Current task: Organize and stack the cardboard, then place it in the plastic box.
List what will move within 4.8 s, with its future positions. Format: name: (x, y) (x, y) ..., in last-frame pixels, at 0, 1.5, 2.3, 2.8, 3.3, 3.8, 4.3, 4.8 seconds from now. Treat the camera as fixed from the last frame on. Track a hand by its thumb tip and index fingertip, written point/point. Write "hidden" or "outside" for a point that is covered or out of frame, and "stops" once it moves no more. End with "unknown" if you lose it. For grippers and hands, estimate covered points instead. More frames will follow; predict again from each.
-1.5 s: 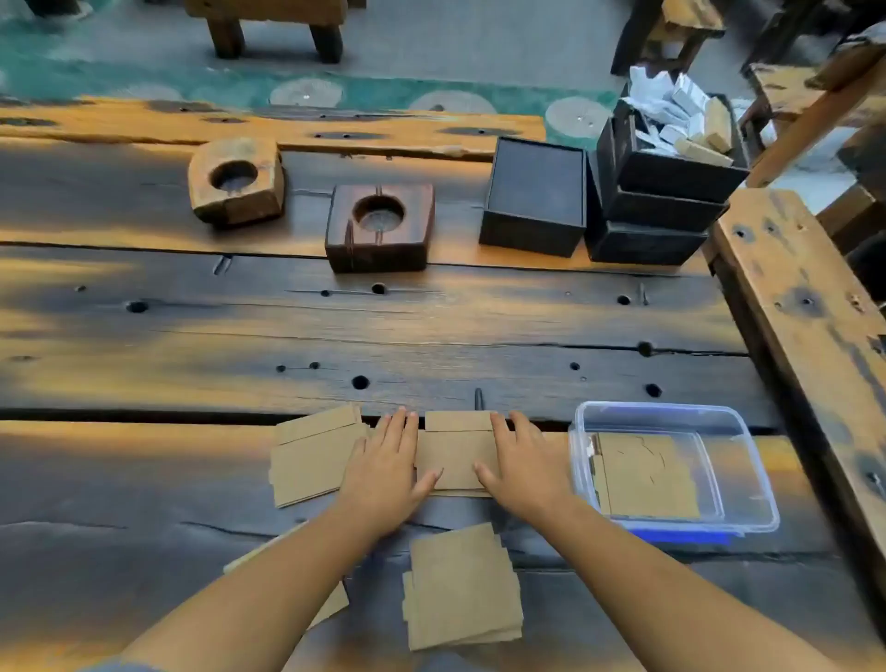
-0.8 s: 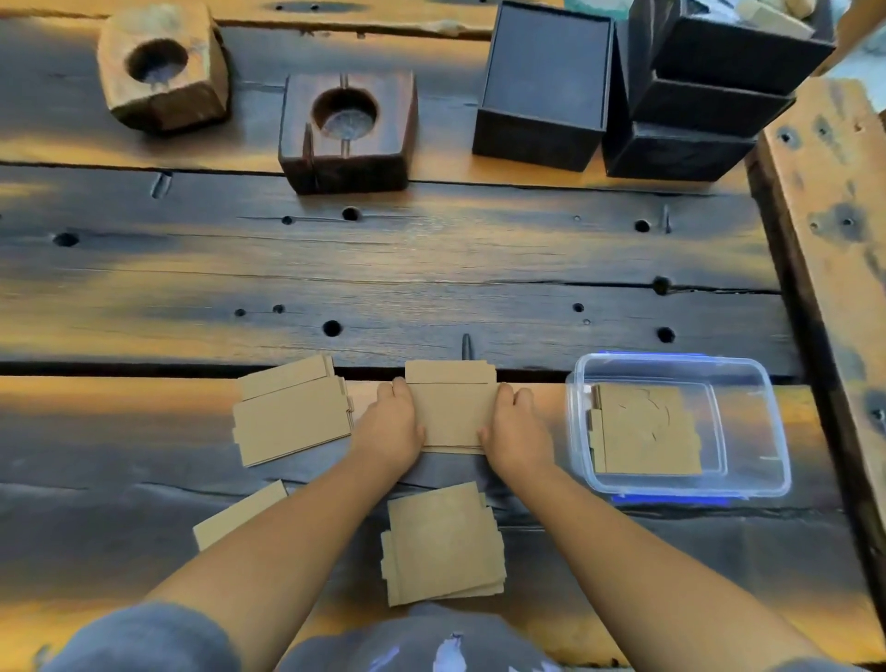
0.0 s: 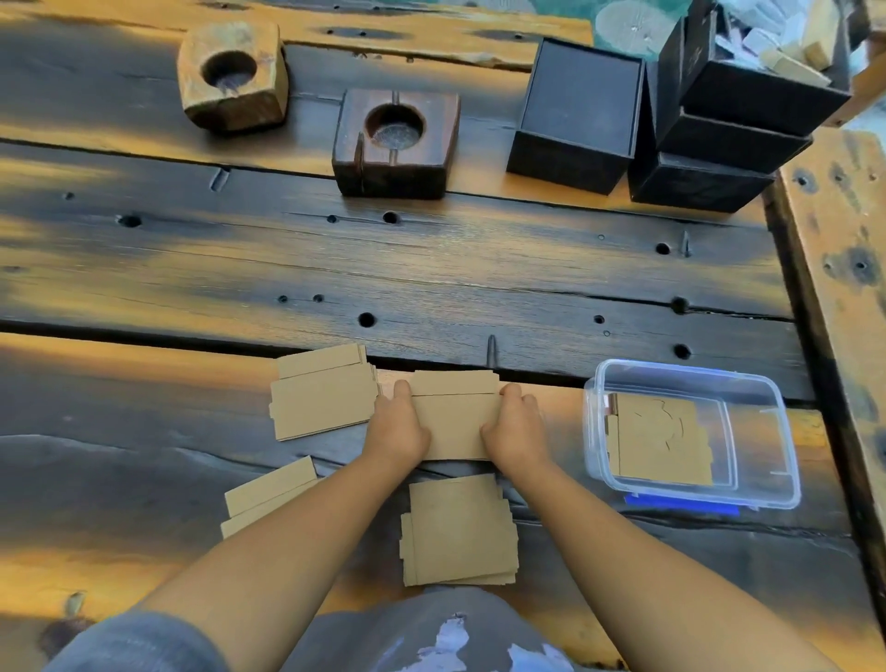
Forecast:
stack of brown cardboard: (455, 414) (326, 387) (309, 423) (269, 506) (274, 520) (281, 520) (354, 496) (450, 515)
left hand: (415, 425)/(406, 404) (291, 408)/(276, 388) (263, 446)/(249, 432) (224, 544)/(212, 539) (235, 552)/(220, 548) (243, 547)/(236, 556) (318, 520)/(296, 525) (412, 532)/(386, 525)
right hand: (497, 424)/(500, 403) (365, 394)/(385, 368) (343, 431)/(369, 405) (311, 504)/(332, 479) (315, 516)/(333, 489) (311, 516)/(340, 486) (391, 499)/(414, 477) (490, 521)/(511, 508)

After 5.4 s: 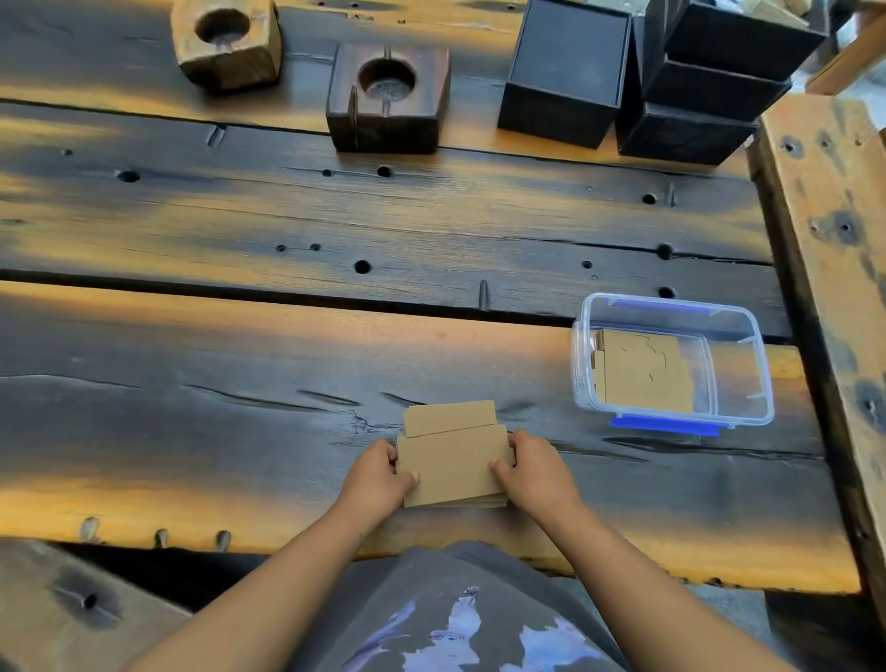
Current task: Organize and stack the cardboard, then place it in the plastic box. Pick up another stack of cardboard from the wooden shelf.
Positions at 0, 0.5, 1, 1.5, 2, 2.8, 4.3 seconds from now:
stack of brown cardboard: (453, 454) (455, 455) (452, 451) (537, 392) (707, 338) (674, 364) (703, 380)
left hand: (415, 475)/(400, 464) (421, 464)/(409, 462) (420, 460)/(397, 444) (492, 396)/(470, 383) (652, 346)/(623, 334) (637, 373)/(605, 360) (704, 465)/(700, 444)
right hand: (500, 457)/(508, 453) (484, 454)/(507, 447) (480, 459)/(505, 457) (559, 395)/(583, 392) (719, 343)/(728, 341) (682, 380)/(698, 373) (744, 507)/(761, 496)

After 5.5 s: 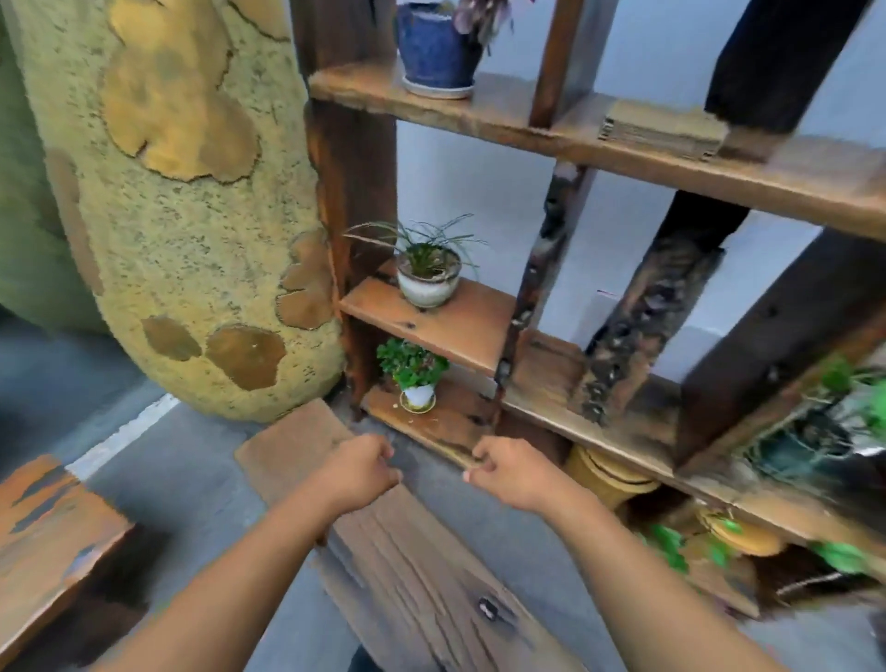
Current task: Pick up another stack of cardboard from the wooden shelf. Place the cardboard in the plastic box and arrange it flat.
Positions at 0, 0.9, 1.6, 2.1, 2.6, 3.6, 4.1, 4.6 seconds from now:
thick stack of brown cardboard: (663, 129) (663, 129) (661, 129) (656, 144) (659, 146) outside outside hidden
left hand: (395, 472)/(389, 463) (606, 199)/(602, 192) (633, 104)/(614, 101) (634, 125)/(605, 128) (632, 141)/(606, 128) outside outside unknown
right hand: (465, 472)/(482, 466) (639, 214)/(652, 220) (699, 121)/(721, 124) (684, 124)/(717, 135) (676, 142)/(718, 148) outside outside unknown

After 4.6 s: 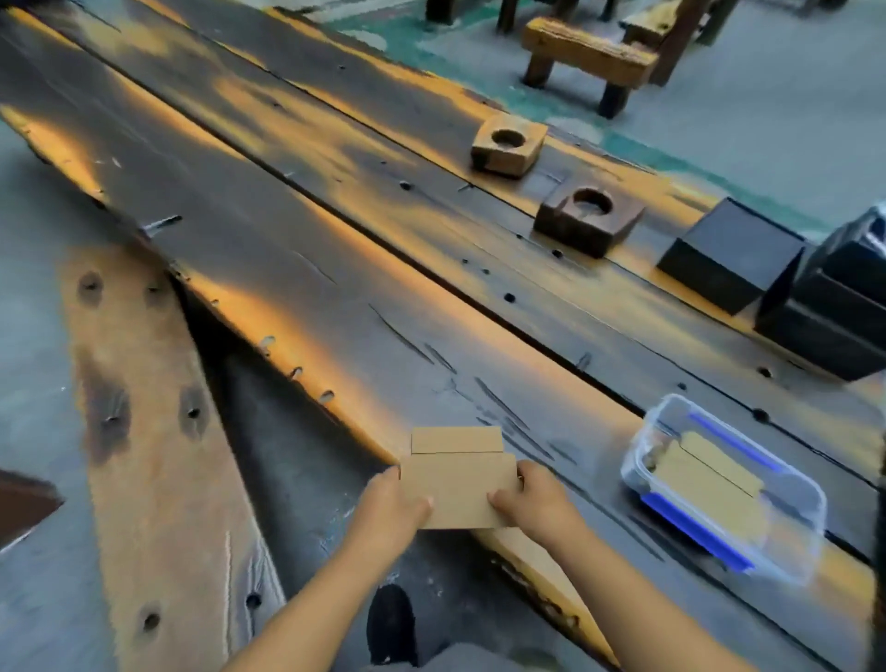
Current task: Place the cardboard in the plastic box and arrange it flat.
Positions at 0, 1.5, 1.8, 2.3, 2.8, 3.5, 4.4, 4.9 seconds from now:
thick stack of brown cardboard: (457, 479) (736, 474) (723, 478) (713, 489) (713, 488) (709, 490) (706, 498) (704, 500)
left hand: (430, 495)/(429, 484) (701, 454)/(693, 417) (692, 461)/(689, 437) (684, 473)/(675, 448) (680, 472)/(674, 446) (707, 485)/(677, 459) (715, 490)/(667, 462) (713, 493)/(665, 468)
right hand: (493, 490)/(503, 481) (767, 506)/(790, 521) (751, 509)/(773, 525) (742, 523)/(759, 532) (742, 519)/(763, 518) (727, 497)/(733, 502) (726, 498)/(730, 506) (727, 507)/(732, 513)

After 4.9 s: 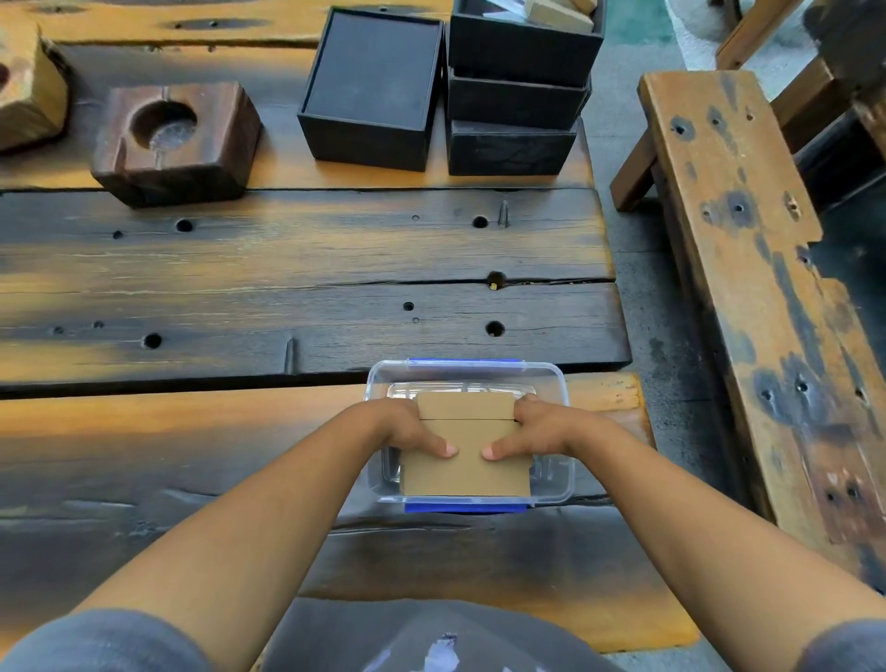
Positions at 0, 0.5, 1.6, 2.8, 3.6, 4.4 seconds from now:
left hand: (460, 451)/(424, 429) (449, 449)/(422, 434) (440, 451)/(425, 441) (448, 462)/(419, 432) (451, 460)/(407, 426) (436, 479)/(393, 442)
right hand: (480, 453)/(504, 421) (479, 448)/(507, 429) (481, 440)/(508, 426) (474, 452)/(493, 426) (469, 454)/(507, 417) (476, 453)/(530, 392)

